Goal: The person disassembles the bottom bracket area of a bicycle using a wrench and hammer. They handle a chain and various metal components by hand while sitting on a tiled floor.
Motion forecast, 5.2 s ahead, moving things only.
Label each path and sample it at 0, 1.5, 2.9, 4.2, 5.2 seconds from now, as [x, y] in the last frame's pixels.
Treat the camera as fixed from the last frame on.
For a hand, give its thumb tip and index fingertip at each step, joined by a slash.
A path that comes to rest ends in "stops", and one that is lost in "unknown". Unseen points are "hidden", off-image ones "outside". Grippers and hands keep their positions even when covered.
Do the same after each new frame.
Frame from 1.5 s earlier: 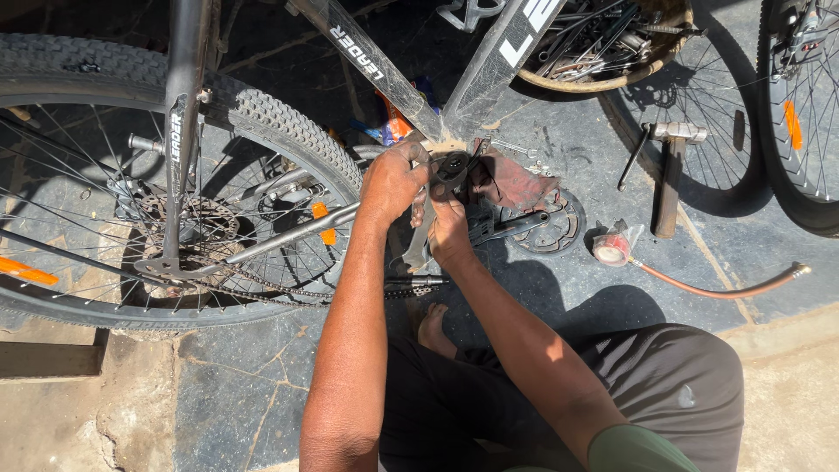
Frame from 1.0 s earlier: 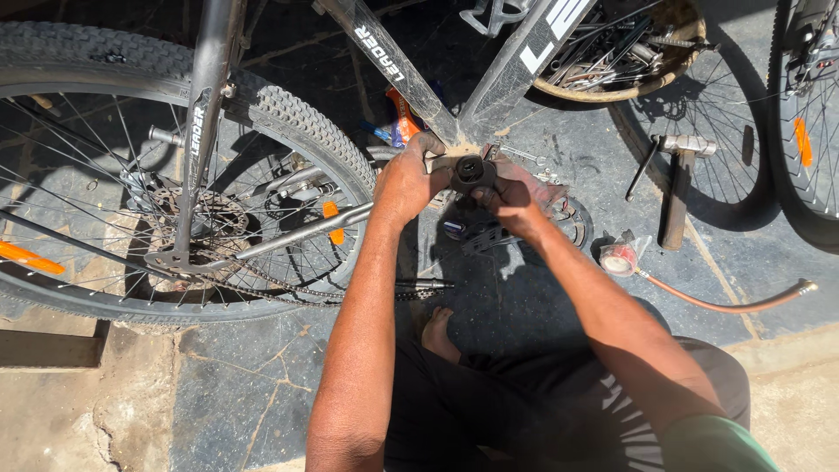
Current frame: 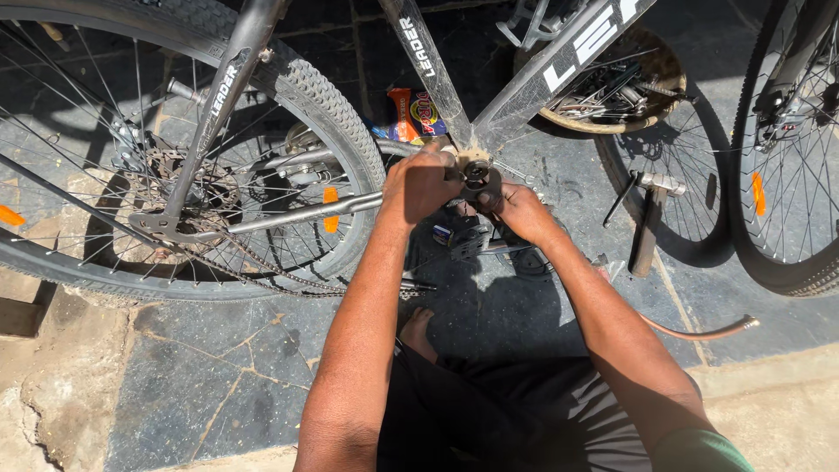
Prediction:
large steel open-ended wrench: [498, 201] [595, 112] [460, 203] [499, 190] [581, 184]
right hand: [480, 194]/[485, 204] [517, 166]/[539, 159] [453, 202]/[450, 201] [486, 190]/[490, 195] [523, 183]/[543, 188]

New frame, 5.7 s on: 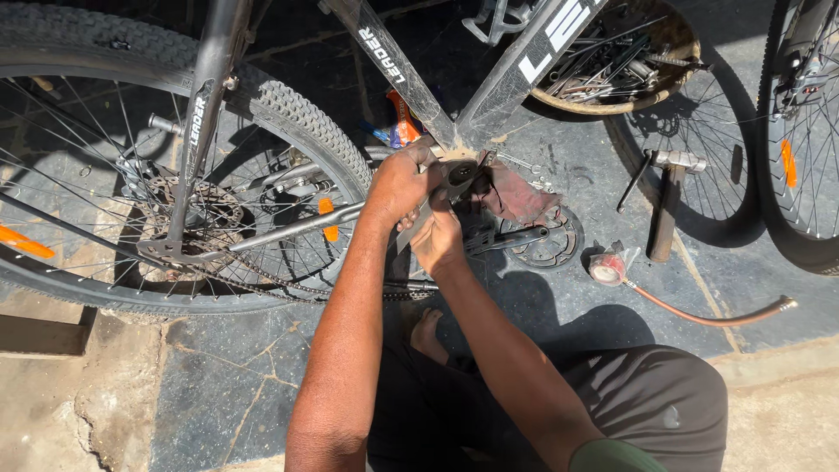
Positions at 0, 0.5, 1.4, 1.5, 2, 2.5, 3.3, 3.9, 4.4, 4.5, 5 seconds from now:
large steel open-ended wrench: [425, 215] [420, 214] [576, 176] [610, 116] [481, 210] [480, 200] [591, 153] [414, 212] stops
left hand: [437, 173]/[433, 177] [440, 170]/[435, 173] [438, 184]/[420, 153] [438, 183]/[422, 150] [439, 185]/[430, 162] [444, 187]/[439, 175] [443, 188]/[442, 176] [435, 179]/[430, 175] [443, 176]/[439, 163] stops
right hand: [441, 188]/[418, 193] [443, 189]/[420, 184] [503, 197]/[508, 195] [532, 149]/[544, 143] [470, 205]/[470, 219] [468, 195]/[473, 214] [532, 175]/[537, 172] [431, 194]/[413, 192] [434, 191]/[421, 183] stops

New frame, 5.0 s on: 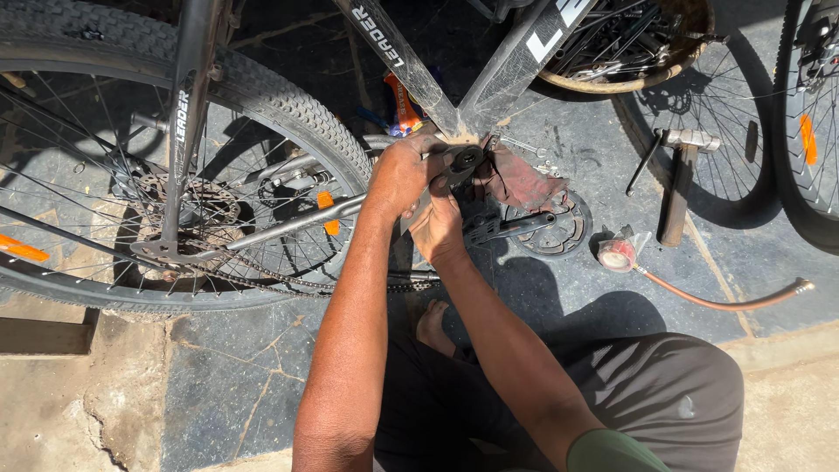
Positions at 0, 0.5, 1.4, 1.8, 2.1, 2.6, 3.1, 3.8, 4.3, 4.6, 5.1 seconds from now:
large steel open-ended wrench: [422, 205] [423, 203] [570, 145] [526, 197] [421, 223] [421, 199] [433, 216] [525, 173] [473, 190] [510, 172] [587, 163]
left hand: [449, 160]/[444, 148] [448, 158]/[444, 152] [446, 168]/[436, 152] [441, 169]/[432, 153] [447, 154]/[436, 159] [443, 151]/[441, 157] [444, 157]/[442, 147] [443, 174]/[434, 162] [447, 181]/[436, 160] stops
right hand: [440, 176]/[422, 169] [440, 171]/[421, 162] [507, 170]/[524, 170] [499, 194]/[506, 210] [438, 196]/[420, 210] [448, 169]/[425, 176] [446, 184]/[430, 200] [488, 177]/[497, 187] [467, 186]/[458, 193] [487, 179]/[495, 179] [525, 170]/[540, 176]

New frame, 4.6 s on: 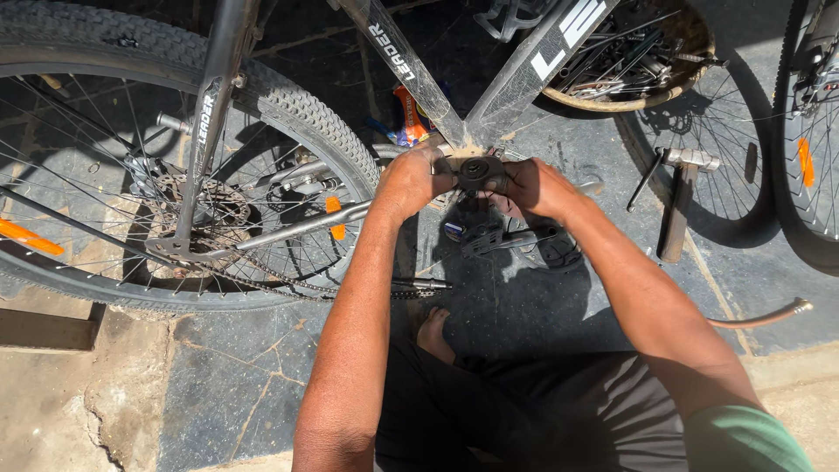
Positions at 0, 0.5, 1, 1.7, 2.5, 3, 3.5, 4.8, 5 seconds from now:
large steel open-ended wrench: [514, 181] [589, 175] [430, 208] [429, 205] [442, 224] [582, 132] [429, 222] [433, 206] [455, 209]
left hand: [456, 187]/[442, 164] [456, 186]/[444, 169] [453, 178]/[444, 178] [450, 170]/[446, 172] [456, 172]/[450, 156] [457, 179]/[444, 159] [454, 168]/[445, 173] stops
right hand: [491, 187]/[499, 187] [528, 179]/[542, 185] [455, 183]/[427, 183] [448, 183]/[426, 188] [450, 192]/[438, 211] [509, 168]/[536, 168] [455, 202]/[431, 215] [451, 188]/[430, 190] [455, 197]/[448, 213]

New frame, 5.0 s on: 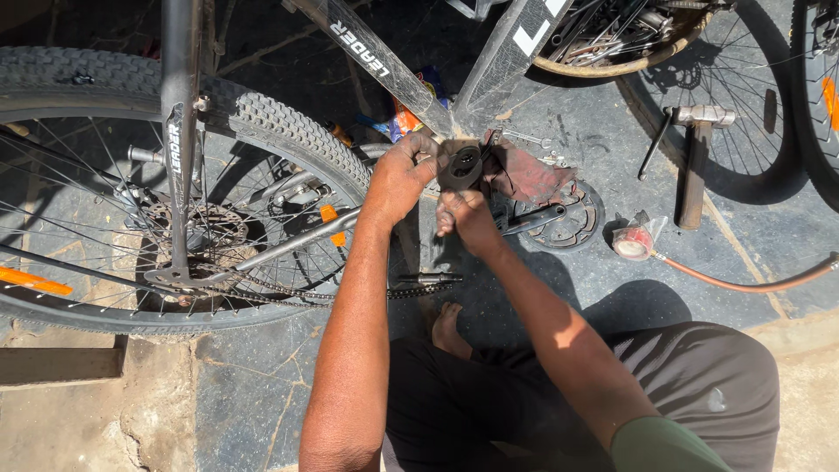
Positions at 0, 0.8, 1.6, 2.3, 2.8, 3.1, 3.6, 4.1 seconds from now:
large steel open-ended wrench: [450, 203] [473, 183] [472, 184] [471, 192] [479, 192] [477, 191] [475, 188] [476, 196]
left hand: [443, 161]/[434, 153] [452, 175]/[441, 149] [447, 175]/[438, 164] [443, 174]/[437, 166] [444, 181]/[432, 145] [446, 185]/[430, 148] [452, 188]/[432, 148] [462, 189]/[432, 150]
right hand: [447, 191]/[444, 208] [459, 188]/[458, 198] [464, 189]/[462, 198] [468, 200]/[467, 224] [476, 209]/[491, 218] [474, 205]/[485, 218] [479, 197]/[488, 218] [479, 205]/[485, 230]

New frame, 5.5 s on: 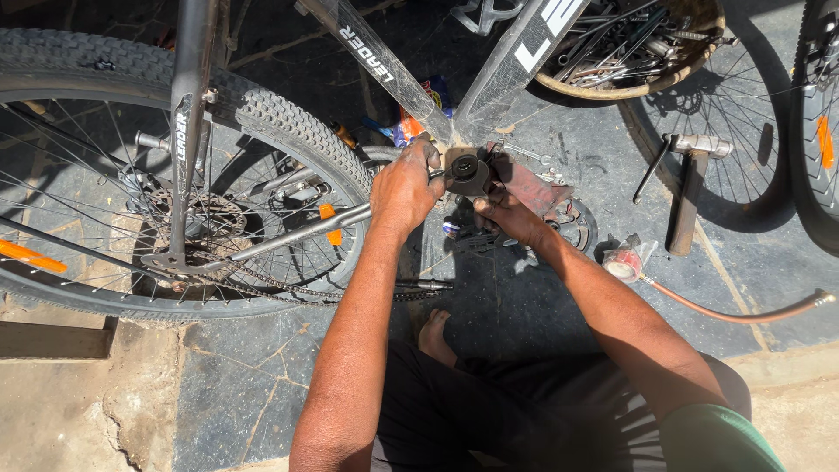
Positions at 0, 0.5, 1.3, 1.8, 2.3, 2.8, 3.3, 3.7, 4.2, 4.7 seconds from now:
large steel open-ended wrench: [476, 193] [477, 193] [476, 193] [476, 193] [488, 199] [488, 206] [497, 206] [499, 202] [496, 204] [508, 213]
grey Leader bicycle: [437, 125] [435, 125] [434, 123] [435, 121] [442, 126] [449, 135] [447, 139] [457, 138] [443, 140] [448, 138]
left hand: [443, 187]/[431, 163] [441, 191]/[429, 164] [446, 188]/[430, 161] [449, 191]/[432, 164] [453, 200]/[436, 190] [442, 198]/[432, 190] [442, 196]/[429, 194] [462, 201]/[433, 191] [465, 201]/[429, 194] [463, 208]/[437, 189]
right hand: [475, 203]/[475, 214] [475, 202]/[475, 211] [469, 207]/[476, 207] [478, 205]/[471, 191] [498, 191]/[477, 199] [494, 197]/[486, 222] [508, 199]/[517, 228] [502, 194]/[509, 219] [509, 195]/[517, 232] [506, 231]/[518, 247]

